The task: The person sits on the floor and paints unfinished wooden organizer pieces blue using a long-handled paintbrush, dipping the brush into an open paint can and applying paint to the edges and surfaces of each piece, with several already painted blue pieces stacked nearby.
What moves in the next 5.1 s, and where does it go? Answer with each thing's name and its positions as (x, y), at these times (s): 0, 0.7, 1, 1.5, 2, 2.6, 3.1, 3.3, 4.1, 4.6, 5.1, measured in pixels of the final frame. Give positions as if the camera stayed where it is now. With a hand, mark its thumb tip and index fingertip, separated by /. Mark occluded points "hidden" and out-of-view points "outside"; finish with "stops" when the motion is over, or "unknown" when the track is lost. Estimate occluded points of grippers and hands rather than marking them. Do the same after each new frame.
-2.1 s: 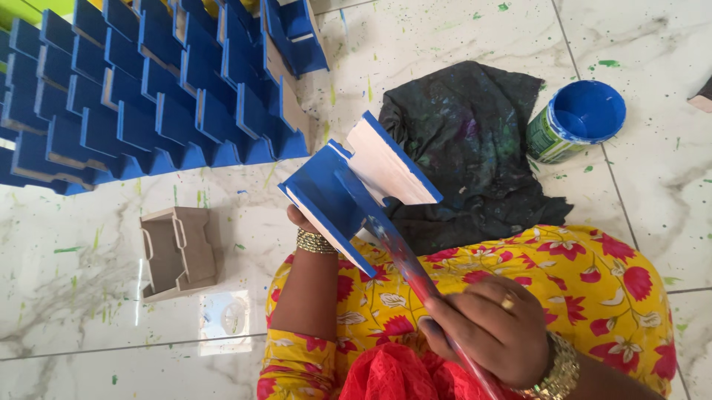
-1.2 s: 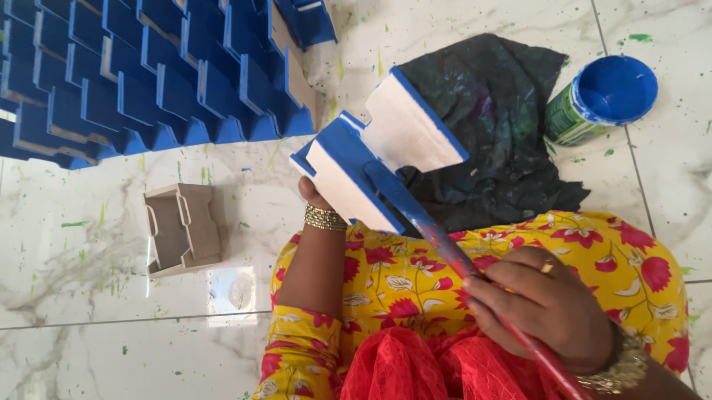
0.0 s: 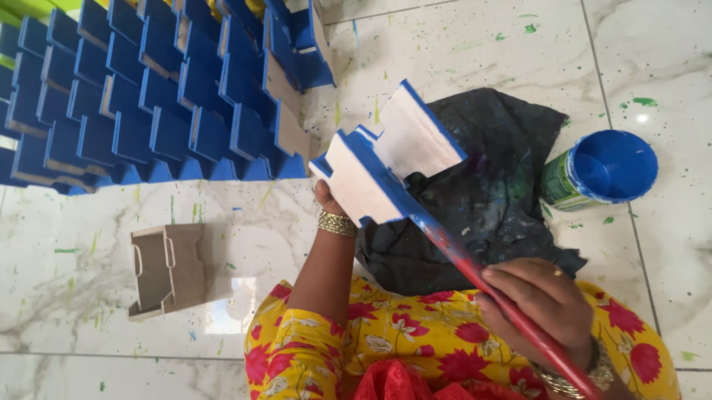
partly blue-painted wooden organizer piece: (385, 158) (387, 154) (389, 152) (402, 162) (390, 150) (410, 162) (379, 147) stops
long red-handled paintbrush: (481, 279) (500, 282) (485, 274) (476, 271) (495, 286) (467, 254) (493, 290) (490, 292) (496, 318) (521, 296) (521, 297)
left hand: (317, 175)/(354, 133) (319, 174)/(353, 129) (319, 172)/(356, 127) (331, 174)/(371, 133) (320, 170)/(360, 128) (337, 178)/(376, 134) (310, 173)/(348, 127) stops
right hand: (482, 298)/(490, 274) (509, 305)/(517, 280) (493, 297)/(501, 272) (473, 289)/(480, 269) (501, 308)/(512, 288) (461, 275)/(478, 257) (491, 305)/(506, 289) (494, 319)/(507, 299) (509, 345)/(524, 325) (532, 302)/(538, 286) (526, 304)/(532, 289)

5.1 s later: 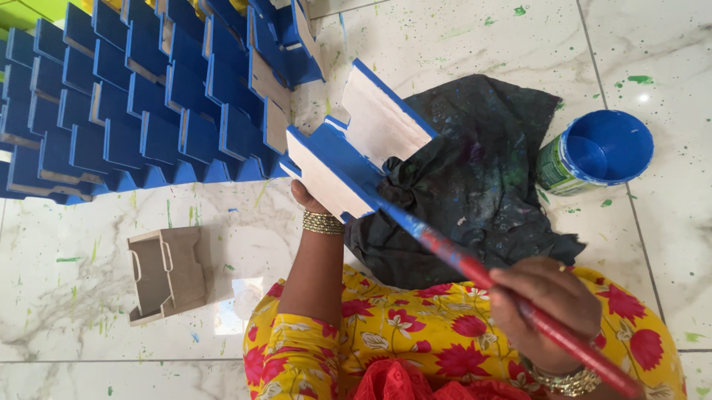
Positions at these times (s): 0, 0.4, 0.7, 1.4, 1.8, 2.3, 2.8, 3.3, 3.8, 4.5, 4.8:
partly blue-painted wooden organizer piece: (354, 143) (348, 140) (354, 138) (366, 139) (336, 131) (350, 124) (360, 126) (368, 146) (396, 159) stops
long red-handled paintbrush: (489, 283) (488, 295) (488, 278) (460, 273) (543, 275) outside outside outside outside outside outside
left hand: (283, 175)/(322, 126) (281, 174)/(318, 125) (285, 174)/(324, 125) (295, 173)/(330, 123) (269, 159)/(305, 108) (277, 157)/(327, 115) (283, 150)/(335, 121) (298, 169)/(341, 149) (331, 172)/(365, 160) (340, 173)/(365, 161) (337, 174)/(362, 160)
right hand: (494, 290)/(500, 274) (489, 301)/(497, 282) (498, 299)/(509, 275) (463, 291)/(471, 274) (624, 341)/(635, 321) outside outside outside outside outside outside

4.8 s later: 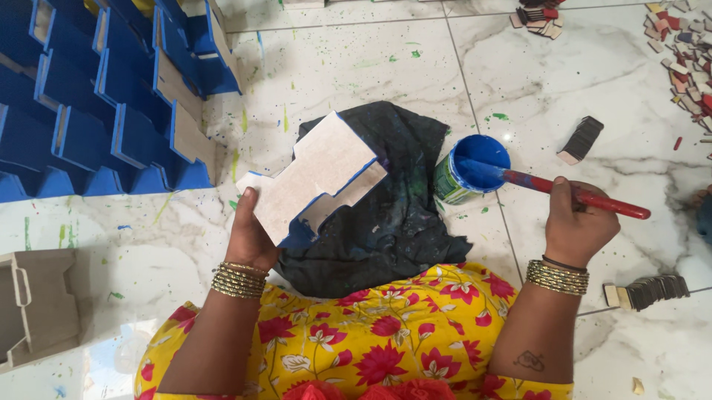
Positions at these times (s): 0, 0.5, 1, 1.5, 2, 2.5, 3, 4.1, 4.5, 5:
partly blue-painted wooden organizer piece: (314, 180) (313, 176) (309, 170) (304, 149) (308, 153) (314, 166) (316, 173) (309, 196) stops
long red-handled paintbrush: (551, 188) (553, 191) (569, 190) (482, 184) (390, 249) (361, 278) (371, 283) (364, 290) (373, 293) (379, 297)
left hand: (250, 189)/(276, 176) (250, 189)/(274, 175) (250, 183)/(277, 171) (236, 172)/(274, 174) (240, 176)/(278, 168) (231, 187)/(273, 167) (230, 194)/(271, 168) (228, 194)/(265, 173) (230, 196)/(268, 175) (228, 201)/(264, 178)
right hand: (559, 183)/(563, 188) (566, 184)/(563, 187) (609, 188)/(592, 197) (525, 178)/(512, 187) (404, 264)/(416, 250) (360, 298)/(367, 282) (373, 305)/(381, 289) (359, 305)/(365, 290) (369, 311)/(379, 298) (375, 314)/(384, 301)

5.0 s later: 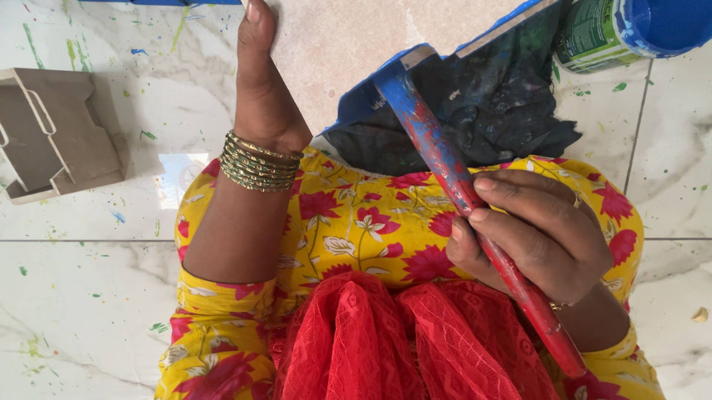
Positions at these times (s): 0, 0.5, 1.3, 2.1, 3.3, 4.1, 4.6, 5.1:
partly blue-painted wooden organizer piece: (378, 29) (365, 24) (362, 27) (345, 21) (346, 21) (354, 23) (337, 21) (337, 19)
long red-handled paintbrush: (467, 200) (487, 220) (471, 208) (483, 223) (547, 225) (470, 174) (492, 207) (491, 203)
left hand: (254, 20)/outside (246, 12)/outside (260, 10)/outside (256, 7)/outside (247, 11)/outside (261, 7)/outside (250, 11)/outside (253, 14)/outside
right hand: (454, 220)/(476, 210) (473, 231)/(494, 224) (460, 224)/(480, 216) (481, 246)/(496, 240) (553, 247)/(579, 253) (467, 197)/(482, 183) (492, 228)/(507, 219) (492, 225)/(505, 215)

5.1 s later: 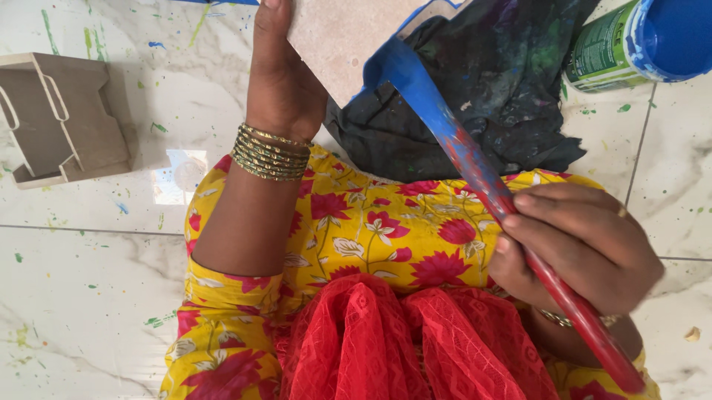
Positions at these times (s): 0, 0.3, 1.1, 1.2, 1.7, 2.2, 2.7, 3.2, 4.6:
partly blue-painted wooden organizer piece: (356, 20) (358, 21) (353, 18) (357, 16) (373, 22) (386, 26) (385, 26) (366, 26) (360, 22)
long red-handled paintbrush: (503, 207) (507, 219) (521, 222) (526, 217) (499, 179) (500, 180) (512, 193) (515, 197) (528, 196)
left hand: (275, 8)/outside (276, 9)/outside (268, 2)/outside (275, 4)/outside (290, 9)/outside (298, 14)/outside (299, 14)/outside (286, 9)/outside (281, 8)/outside
right hand: (502, 230)/(517, 219) (503, 240)/(518, 230) (517, 240)/(530, 226) (519, 239)/(536, 225) (499, 194)/(508, 188) (494, 197)/(505, 190) (504, 210)/(524, 202) (519, 226)/(530, 212) (530, 224)/(542, 214)

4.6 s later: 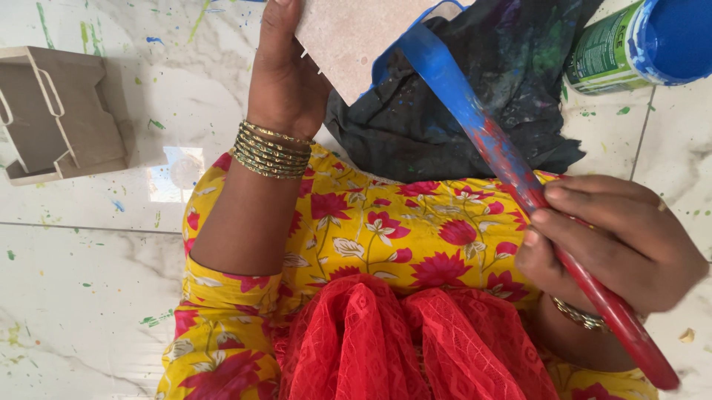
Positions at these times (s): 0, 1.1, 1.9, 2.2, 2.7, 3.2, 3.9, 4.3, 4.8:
partly blue-painted wooden organizer piece: (362, 20) outside outside (414, 27) (407, 35) (414, 60) (408, 52) stops
long red-handled paintbrush: (530, 197) (650, 167) outside outside outside outside outside outside outside
left hand: (282, 4)/outside outside (275, 36)/(311, 6) (310, 48)/(350, 32) (320, 48)/(341, 42) (336, 72)/(352, 58) (325, 66)/(342, 60) stops
right hand: (531, 225)/(544, 215) (658, 208)/(687, 203) outside outside outside outside outside outside outside

